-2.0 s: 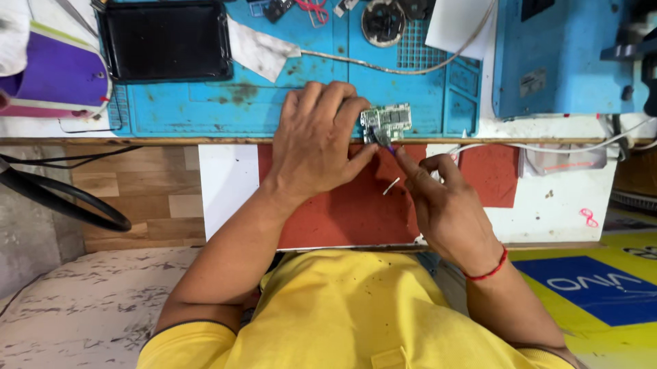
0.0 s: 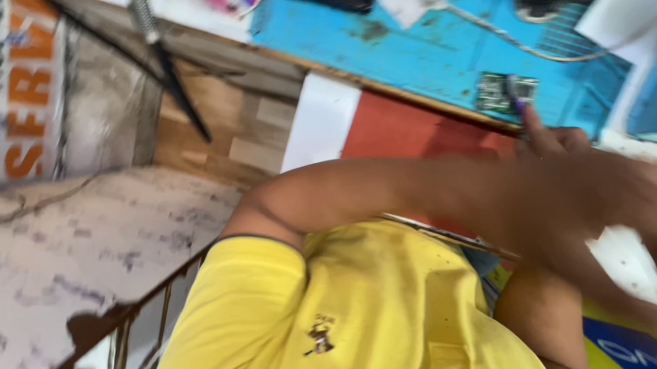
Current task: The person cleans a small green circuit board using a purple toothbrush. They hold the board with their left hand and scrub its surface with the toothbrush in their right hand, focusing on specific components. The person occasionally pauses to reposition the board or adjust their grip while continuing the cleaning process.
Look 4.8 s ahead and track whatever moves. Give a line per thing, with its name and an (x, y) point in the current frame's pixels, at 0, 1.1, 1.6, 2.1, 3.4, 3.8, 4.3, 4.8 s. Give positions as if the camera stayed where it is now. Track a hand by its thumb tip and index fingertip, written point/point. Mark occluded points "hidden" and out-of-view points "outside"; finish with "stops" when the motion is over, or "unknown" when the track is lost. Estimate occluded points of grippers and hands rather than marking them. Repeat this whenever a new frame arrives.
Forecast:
purple toothbrush: (520, 107) (496, 121) (522, 108) (522, 93) (521, 107) (540, 100) (532, 100) (542, 82)
left hand: (627, 294)/(635, 225) (489, 116)/(484, 70) (486, 122)/(479, 75) (489, 129)/(476, 81) (486, 124)/(470, 79) (490, 127)/(469, 77) (502, 121)/(478, 72) (503, 120)/(474, 73)
right hand: (516, 144)/(519, 108) (529, 150)/(521, 106) (541, 137)/(537, 96) (520, 130)/(521, 91) (526, 147)/(521, 109) (538, 143)/(540, 103) (530, 146)/(530, 103) (531, 137)/(532, 104)

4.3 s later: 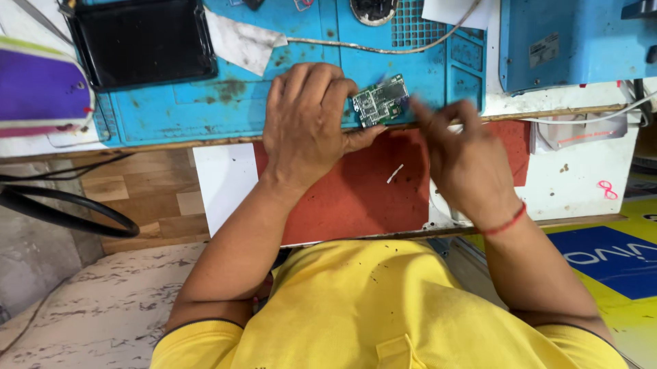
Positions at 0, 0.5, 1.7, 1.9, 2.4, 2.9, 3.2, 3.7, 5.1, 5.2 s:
small green circuit board: (381, 101) (377, 95) (383, 91) (382, 99) (383, 92) (379, 91) (387, 88) (385, 94) stops
purple toothbrush: (409, 100) (411, 80) (384, 94) (393, 120) (406, 91) (385, 116) (414, 88) (410, 94) (395, 110) (416, 89)
left hand: (388, 130)/(349, 90) (390, 128)/(346, 92) (388, 133)/(352, 87) (382, 130)/(345, 79) (383, 134)/(351, 90) (375, 133)/(344, 89) (396, 128)/(361, 94) (383, 132)/(353, 94) (377, 129)/(352, 77) (379, 131)/(353, 85)
right hand: (424, 142)/(407, 105) (422, 133)/(410, 104) (414, 146)/(395, 113) (404, 143)/(387, 108) (430, 131)/(408, 99) (412, 135)/(392, 106) (433, 150)/(417, 113) (425, 151)/(409, 113) (419, 137)/(398, 106) (428, 136)/(410, 104)

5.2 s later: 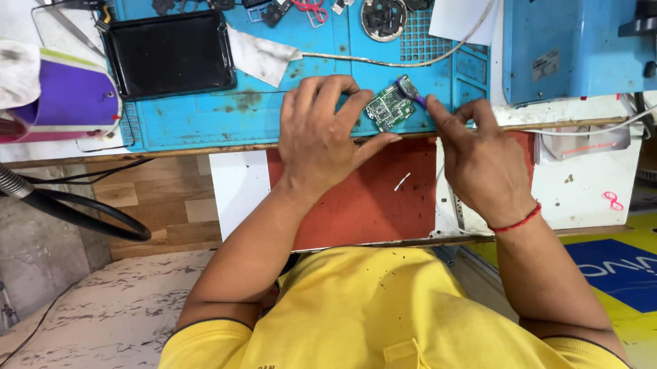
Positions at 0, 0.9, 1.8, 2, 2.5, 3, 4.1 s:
purple toothbrush: (423, 101) (403, 125) (400, 130) (411, 105) (402, 140) (426, 125) (409, 129)
right hand: (434, 146)/(417, 116) (423, 154)/(406, 119) (440, 144)/(420, 111) (438, 148)/(419, 107) (424, 160)/(398, 121) (439, 165)/(429, 135) (429, 150)/(411, 120)

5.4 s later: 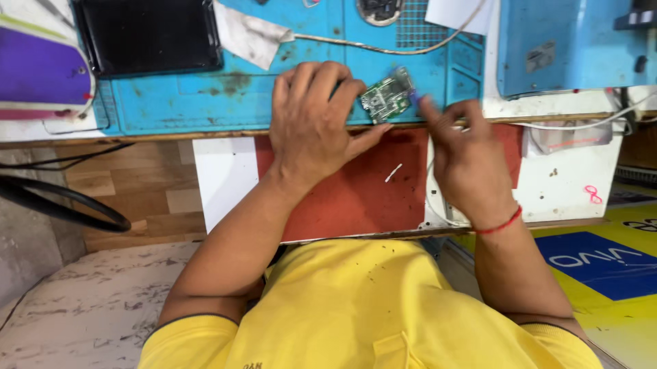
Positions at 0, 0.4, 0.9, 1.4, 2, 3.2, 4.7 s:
purple toothbrush: (417, 100) (415, 130) (396, 133) (399, 113) (401, 105) (398, 126) (418, 97)
left hand: (388, 135)/(359, 95) (384, 131)/(364, 93) (383, 125)/(367, 86) (384, 127)/(367, 89) (385, 132)/(362, 76) (380, 129)/(364, 79) (389, 119)/(370, 87)
right hand: (430, 148)/(418, 119) (430, 156)/(413, 116) (427, 155)/(410, 122) (422, 148)/(409, 119) (420, 145)/(403, 107) (418, 150)/(397, 113) (444, 132)/(432, 98)

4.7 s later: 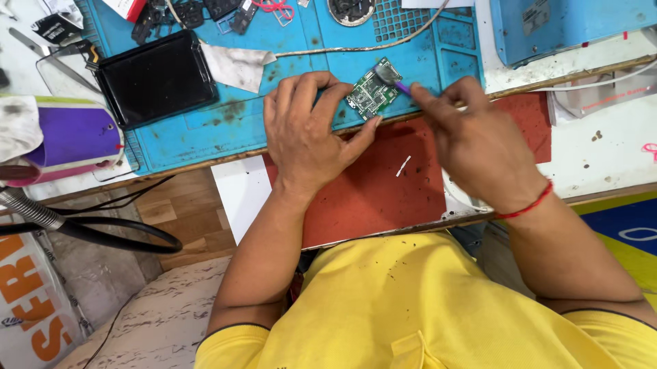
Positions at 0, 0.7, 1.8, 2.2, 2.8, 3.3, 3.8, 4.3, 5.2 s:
purple toothbrush: (404, 89) (395, 118) (392, 100) (402, 79) (372, 106) (404, 116) (393, 98) (393, 94) (387, 113)
left hand: (375, 117)/(350, 90) (376, 122)/(350, 89) (374, 125)/(343, 94) (379, 132)/(342, 90) (374, 131)/(341, 80) (376, 133)/(338, 79) (371, 132)/(344, 85) (373, 131)/(347, 87) (371, 125)/(343, 80)
right hand: (439, 120)/(419, 88) (425, 138)/(402, 105) (429, 122)/(401, 91) (432, 132)/(405, 105) (417, 138)/(383, 105) (427, 143)/(400, 112) (409, 139)/(392, 107) (413, 142)/(398, 111) (415, 134)/(391, 103)

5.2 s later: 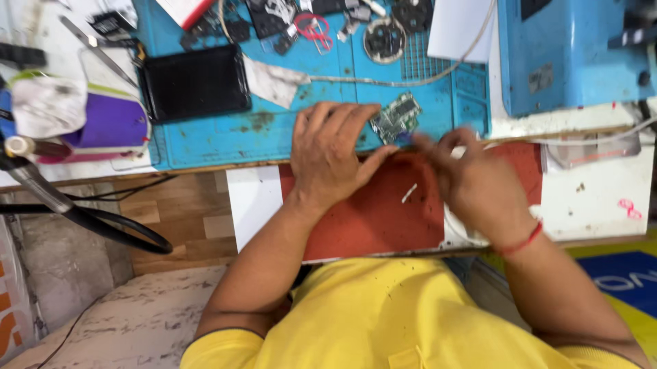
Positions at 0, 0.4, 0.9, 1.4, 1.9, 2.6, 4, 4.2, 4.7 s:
small green circuit board: (395, 118) (400, 117) (398, 116) (401, 119) (401, 119) (386, 110) (375, 119) (373, 124) (379, 128)
purple toothbrush: (408, 138) (399, 145) (402, 143) (430, 126) (381, 162) (350, 143) (355, 132) (349, 132) (364, 136)
left hand: (394, 147)/(374, 104) (396, 146)/(376, 104) (395, 147)/(376, 90) (405, 154)/(373, 98) (388, 163)/(391, 159) (339, 172)/(343, 150) (340, 166)/(343, 134) (343, 163)/(348, 131) (353, 166)/(360, 140)
right hand: (431, 159)/(413, 130) (437, 163)/(421, 134) (433, 169)/(417, 136) (426, 156)/(425, 118) (398, 181)/(386, 169) (387, 131)/(398, 92) (399, 120)/(396, 90) (399, 122)/(396, 95) (406, 126)/(398, 99)

